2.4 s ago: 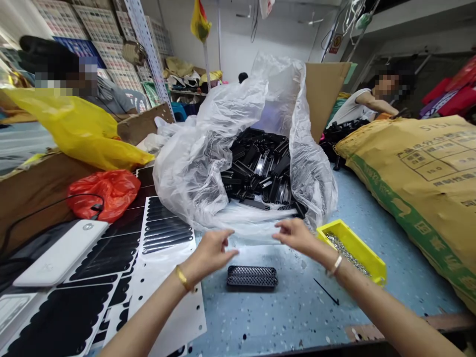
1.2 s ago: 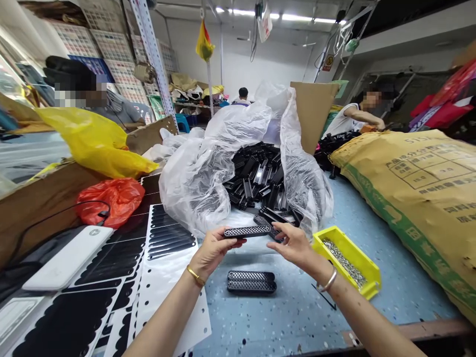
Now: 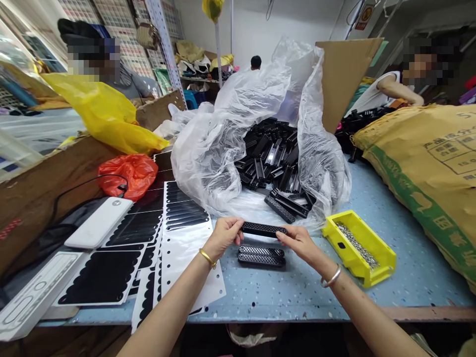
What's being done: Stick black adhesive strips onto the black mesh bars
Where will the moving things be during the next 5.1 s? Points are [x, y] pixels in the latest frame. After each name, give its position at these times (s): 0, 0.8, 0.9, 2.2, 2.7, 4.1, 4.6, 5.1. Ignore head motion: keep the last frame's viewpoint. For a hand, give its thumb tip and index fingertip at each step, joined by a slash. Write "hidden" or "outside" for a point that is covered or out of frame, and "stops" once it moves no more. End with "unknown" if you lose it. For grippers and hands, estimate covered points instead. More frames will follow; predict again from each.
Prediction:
black mesh bar: [263, 230] [261, 246] stops
black mesh bar: [280, 209] [280, 209] [280, 208] [262, 240] stops
black mesh bar: hidden hidden hidden [295, 205] [299, 193] [261, 273] stops
left hand: [247, 219]/[247, 230] [245, 227]/[246, 233] [247, 222]/[248, 227] [240, 268]/[232, 271] [257, 230]/[257, 224] [239, 276]/[240, 264] [242, 276]/[243, 240] [243, 253]/[234, 232]
right hand: [276, 234]/[280, 245] [288, 221]/[290, 219] [287, 217]/[292, 216] [294, 244]/[296, 247] [305, 208]/[300, 200] [286, 278]/[285, 270] [283, 278]/[280, 265] [281, 259]/[284, 243]

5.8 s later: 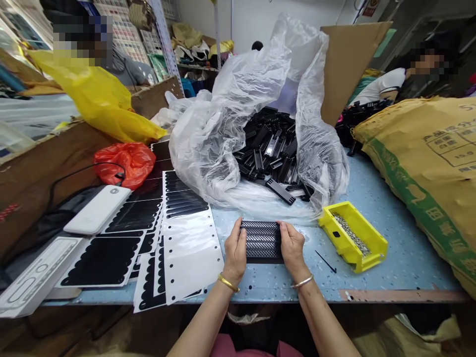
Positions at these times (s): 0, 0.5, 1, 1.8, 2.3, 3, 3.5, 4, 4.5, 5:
handful of small metal eyelets: hidden hidden hidden [361, 225] [255, 230] [259, 235] stops
left hand: [244, 228]/[243, 217] [207, 255]/[204, 233] unknown
right hand: [283, 223]/[275, 223] [306, 226]/[301, 221] [353, 236]/[352, 239] [355, 223]/[352, 229] [259, 229]/[257, 237] [269, 227]/[264, 230] [266, 227]/[263, 232] [270, 225]/[264, 223] [270, 221]/[275, 221] [266, 223]/[271, 223]

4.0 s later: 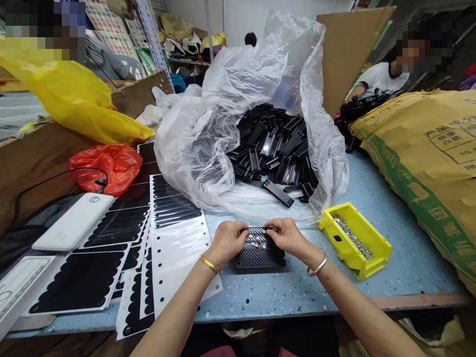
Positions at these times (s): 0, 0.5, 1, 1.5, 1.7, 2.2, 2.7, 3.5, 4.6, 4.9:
left hand: [245, 230]/[251, 231] [248, 228]/[251, 231] [243, 224]/[236, 223] [243, 226]/[235, 233] stops
right hand: [268, 231]/[262, 228] [268, 227]/[273, 226] [263, 229]/[269, 228] [268, 229]/[272, 230] [271, 229]/[273, 233] [273, 229]/[275, 234] stops

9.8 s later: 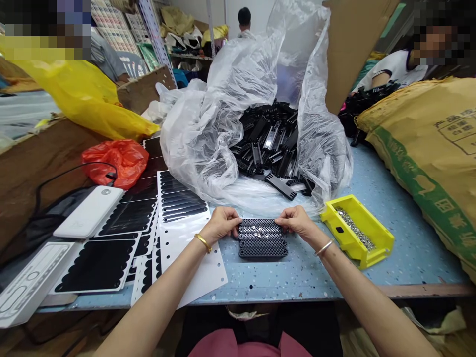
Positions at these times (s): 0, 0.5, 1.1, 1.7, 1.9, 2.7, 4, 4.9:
left hand: [245, 220]/[240, 223] [243, 217]/[240, 224] [244, 220]/[240, 221] [250, 219]/[242, 218] [254, 224]/[241, 220] [239, 220]/[238, 221] [243, 226]/[240, 233] [243, 226]/[241, 234]
right hand: [274, 221]/[280, 224] [273, 221]/[280, 224] [273, 221]/[280, 225] [263, 223]/[266, 227] [258, 222]/[261, 226] [277, 222]/[285, 233] [274, 225]/[284, 232] [275, 226]/[283, 230]

